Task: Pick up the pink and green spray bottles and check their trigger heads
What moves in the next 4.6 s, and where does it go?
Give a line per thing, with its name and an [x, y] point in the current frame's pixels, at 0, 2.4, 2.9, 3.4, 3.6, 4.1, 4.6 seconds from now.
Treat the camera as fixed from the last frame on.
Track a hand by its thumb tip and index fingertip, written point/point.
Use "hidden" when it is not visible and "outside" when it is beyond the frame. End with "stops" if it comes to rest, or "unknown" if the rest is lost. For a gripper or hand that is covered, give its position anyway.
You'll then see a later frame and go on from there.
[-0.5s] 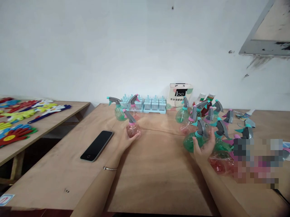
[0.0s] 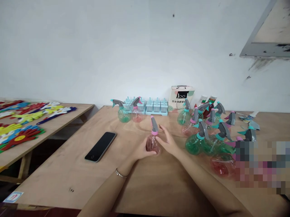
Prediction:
pink spray bottle with pink trigger: [153, 141] hidden hidden [174, 155] [170, 157] [168, 119] [171, 113]
green spray bottle with teal trigger: [123, 112] [140, 129] [146, 135] [145, 134] stops
left hand: [156, 153]/[154, 135] [144, 137]/[137, 129] [150, 142]/[142, 131] stops

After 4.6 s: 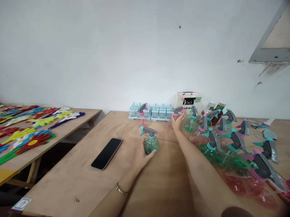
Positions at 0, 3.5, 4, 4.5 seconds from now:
green spray bottle with teal trigger: [151, 142] [180, 164] [182, 133] [181, 131]
pink spray bottle with pink trigger: [142, 117] hidden hidden [149, 140]
right hand: [173, 115]/[184, 111] [174, 139]/[169, 139] [181, 128]/[185, 121] [177, 131]/[186, 123]

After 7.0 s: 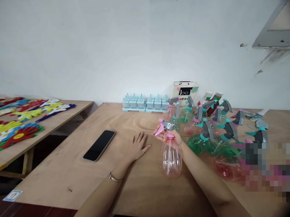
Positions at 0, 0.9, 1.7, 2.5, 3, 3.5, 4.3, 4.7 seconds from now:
pink spray bottle with pink trigger: [171, 110] [171, 110] [171, 110] [171, 110] [171, 110] [171, 110] [171, 110] [172, 119]
green spray bottle with teal trigger: [176, 118] [176, 118] [176, 118] [176, 118] [177, 124] [154, 133] hidden hidden
pink spray bottle with pink trigger: [170, 152] [157, 143] [121, 115] [121, 111] stops
left hand: [149, 146]/[147, 134] [155, 159]/[153, 135] [131, 120]/[117, 117] [163, 120]/[157, 110] [182, 122]/[177, 111] [151, 122]/[153, 119] unknown
right hand: [167, 131]/[158, 127] [156, 131]/[156, 127] [157, 155]/[156, 143] [160, 157]/[160, 144] [161, 157]/[161, 145] [165, 152]/[164, 143] [165, 114]/[176, 112] [166, 124]/[176, 120]

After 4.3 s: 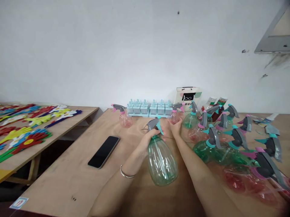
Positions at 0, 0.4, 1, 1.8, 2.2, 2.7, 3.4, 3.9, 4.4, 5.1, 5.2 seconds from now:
green spray bottle with teal trigger: [204, 148] [204, 148] [204, 148] [204, 148] [204, 148] [204, 148] [204, 148] [204, 148] [204, 147] [185, 146] [185, 147]
pink spray bottle with pink trigger: [175, 116] [176, 125] [179, 141] [180, 147] [179, 147] [179, 146] [178, 149] [173, 162] [166, 159] [165, 165] [163, 174]
green spray bottle with teal trigger: hidden hidden [168, 158] [164, 156] [113, 126] [118, 124] [121, 125] stops
right hand: [168, 120]/[180, 117] [170, 130]/[180, 126] [171, 149]/[181, 138] [173, 155]/[181, 143] [173, 155]/[181, 142] [173, 155]/[180, 142] [171, 158]/[179, 143] [177, 169]/[182, 152] [200, 145]/[221, 141] [184, 150]/[188, 141] [184, 150]/[188, 141]

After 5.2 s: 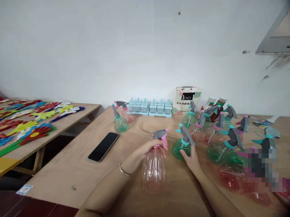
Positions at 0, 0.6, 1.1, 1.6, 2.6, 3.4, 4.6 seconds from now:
green spray bottle with teal trigger: [182, 145] [182, 145] [182, 145] [182, 145] [182, 146] [179, 146] [163, 150]
pink spray bottle with pink trigger: [154, 165] [156, 162] [157, 161] [153, 162] [139, 124] [138, 111] [139, 113]
left hand: [163, 140]/[166, 145] [161, 137]/[167, 139] [162, 139]/[167, 141] [163, 140]/[165, 143] [144, 127]/[137, 120] [143, 113]/[134, 109] [168, 145]/[161, 129]
right hand: [180, 148]/[185, 139] [181, 148]/[185, 138] [181, 148]/[185, 139] [181, 148]/[185, 139] [181, 149]/[184, 139] [178, 150]/[182, 140] [177, 153]/[176, 142]

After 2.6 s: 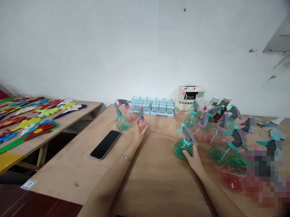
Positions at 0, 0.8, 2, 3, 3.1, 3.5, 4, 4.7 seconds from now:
green spray bottle with teal trigger: [184, 146] [182, 146] [165, 150] [166, 168] [165, 164] [163, 159] [165, 157] [156, 140]
pink spray bottle with pink trigger: [142, 123] [140, 110] [142, 112] stops
pink spray bottle with pink trigger: [201, 131] [201, 131] [201, 131] [195, 136] [195, 136] [191, 136] stops
left hand: [146, 126]/[140, 119] [146, 112]/[136, 108] [170, 145]/[164, 128] [173, 147]/[174, 144] [171, 145]/[175, 141] [169, 144]/[172, 138] [169, 140]/[170, 137] [160, 132]/[159, 124]
right hand: [183, 149]/[187, 139] [181, 150]/[184, 140] [179, 153]/[178, 142] [186, 140]/[202, 132] [186, 141]/[201, 133] [183, 142]/[196, 133] stops

